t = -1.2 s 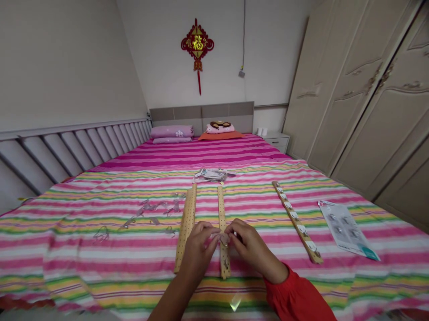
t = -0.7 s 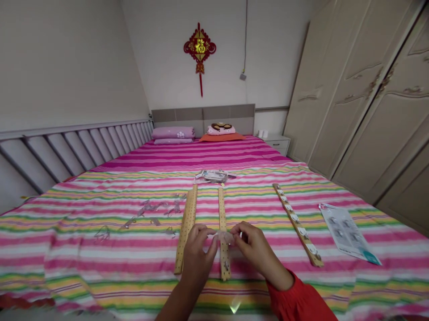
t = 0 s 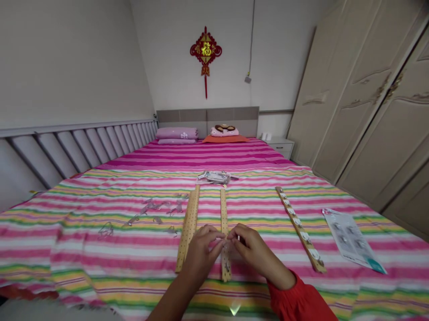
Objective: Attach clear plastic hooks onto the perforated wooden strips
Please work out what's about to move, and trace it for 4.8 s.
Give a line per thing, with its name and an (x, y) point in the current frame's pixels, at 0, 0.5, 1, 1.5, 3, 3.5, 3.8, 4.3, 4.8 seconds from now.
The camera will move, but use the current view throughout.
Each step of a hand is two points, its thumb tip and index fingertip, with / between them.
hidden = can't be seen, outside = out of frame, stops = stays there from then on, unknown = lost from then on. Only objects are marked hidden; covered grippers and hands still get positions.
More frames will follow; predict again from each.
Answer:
clear plastic adhesive hook: (226, 244) (226, 244) (226, 238) (227, 236) (225, 241) (218, 231) stops
clear plastic adhesive hook: (172, 230) (172, 230) (172, 230) (172, 230) (172, 230) (172, 230) (172, 230) (168, 231) (169, 239)
left hand: (222, 241)/(225, 238) (224, 241)/(223, 245) (225, 234)/(221, 240) (223, 234)/(222, 236) (221, 237)/(218, 237) (182, 235)/(182, 234) (164, 238)/(166, 230) (162, 231)/(163, 231) (164, 233)/(165, 238)
right hand: (236, 238)/(230, 242) (231, 236)/(226, 236) (231, 236)/(232, 241) (229, 235)/(232, 241) (228, 237)/(232, 241) (233, 234)/(236, 244) (214, 232)/(217, 236) (182, 233)/(180, 233) (181, 229)/(177, 230)

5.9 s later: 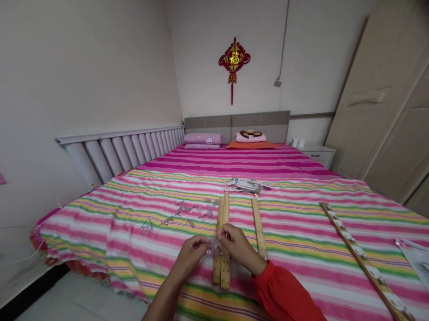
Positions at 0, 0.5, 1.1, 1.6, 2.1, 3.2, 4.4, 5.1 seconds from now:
clear plastic adhesive hook: (214, 248) (214, 244) (218, 249) (252, 244) (262, 247) (268, 249) (266, 244) (262, 237)
clear plastic adhesive hook: hidden hidden (203, 243) (198, 225) (201, 232) (194, 233) (198, 238) (198, 238)
left hand: (208, 244)/(211, 245) (208, 243)/(210, 246) (201, 236)/(201, 241) (199, 224)/(200, 222) (203, 235)/(203, 233) (200, 230)/(198, 224) (264, 238)/(262, 242) (262, 233)/(261, 235)
right hand: (220, 236)/(219, 240) (221, 239)/(214, 229) (225, 243)/(220, 247) (258, 237)/(260, 240) (272, 242)/(273, 244) (280, 245)/(281, 247) (283, 237)/(280, 240) (269, 234)/(269, 238)

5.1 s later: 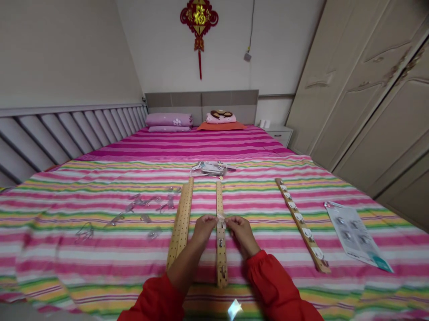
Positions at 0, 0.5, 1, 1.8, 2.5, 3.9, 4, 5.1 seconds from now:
clear plastic adhesive hook: (221, 222) (220, 221) (221, 222) (220, 222) (220, 222) (221, 228) (221, 230) (222, 231)
left hand: (219, 219)/(218, 221) (217, 219)/(217, 222) (217, 219)/(216, 221) (216, 221)/(219, 216) (216, 220)/(219, 213) (227, 222)/(229, 223) (227, 226)/(228, 223) (151, 236)/(152, 237)
right hand: (225, 219)/(226, 222) (224, 218)/(226, 223) (224, 218)/(226, 223) (224, 219)/(222, 215) (225, 220)/(220, 214) (223, 224)/(220, 219) (224, 228)/(221, 221) (236, 230)/(234, 230)

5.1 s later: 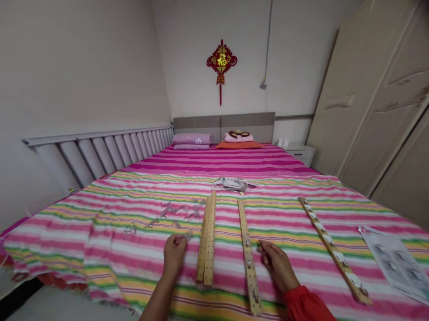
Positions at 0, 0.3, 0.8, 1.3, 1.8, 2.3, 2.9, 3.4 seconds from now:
clear plastic adhesive hook: (187, 236) (223, 237) (249, 251) (248, 248) (247, 243) (249, 246) (250, 229) (246, 223)
left hand: (185, 237)/(185, 238) (212, 241)/(216, 239) (234, 253)/(243, 255) (236, 252)/(242, 253) (240, 251)/(243, 252) (241, 249)/(242, 245) (249, 226)/(247, 226) (245, 221)/(242, 223)
right hand: (262, 241)/(259, 242) (253, 237)/(250, 242) (265, 240)/(255, 245) (268, 247)/(262, 239) (253, 246)/(254, 255) (257, 243)/(259, 253) (256, 224)/(259, 230) (249, 217)/(252, 222)

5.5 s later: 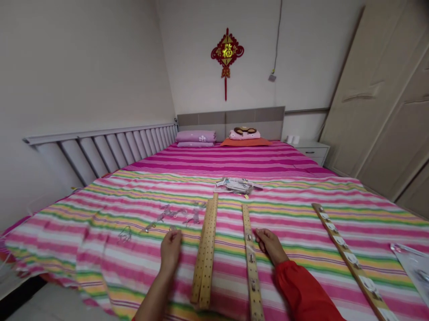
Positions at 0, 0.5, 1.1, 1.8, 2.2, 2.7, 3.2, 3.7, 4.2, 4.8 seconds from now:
clear plastic adhesive hook: (173, 229) (178, 232) (187, 235) (249, 302) (259, 314) (260, 317) (259, 315) outside (268, 320) (260, 242)
right hand: (256, 227)/(259, 237) (256, 227)/(259, 238) (265, 233)/(264, 239) (270, 290)/(252, 280) (279, 310)/(262, 299) (274, 315)/(262, 278) outside/(260, 282) outside/(266, 295) outside/(273, 311) (267, 245)/(267, 254)

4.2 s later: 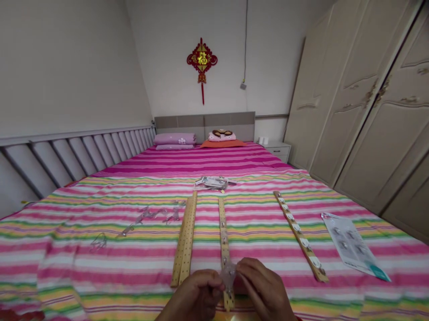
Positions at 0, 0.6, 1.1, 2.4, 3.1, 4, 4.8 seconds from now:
clear plastic adhesive hook: (229, 275) (227, 223) (224, 208) (223, 213) stops
clear plastic adhesive hook: hidden (168, 220) (168, 220) (168, 220) (168, 220) (165, 223) (177, 226)
left hand: (222, 281)/(217, 285) (225, 224)/(222, 226) (223, 209)/(220, 209) (220, 212)/(218, 214) (223, 211)/(221, 211) (163, 223)/(163, 223) (177, 234)/(175, 234)
right hand: (244, 277)/(232, 268) (232, 224)/(233, 233) (227, 208)/(231, 215) (226, 210)/(228, 216) (226, 210)/(229, 216) (234, 225)/(234, 227) (229, 224)/(229, 226)

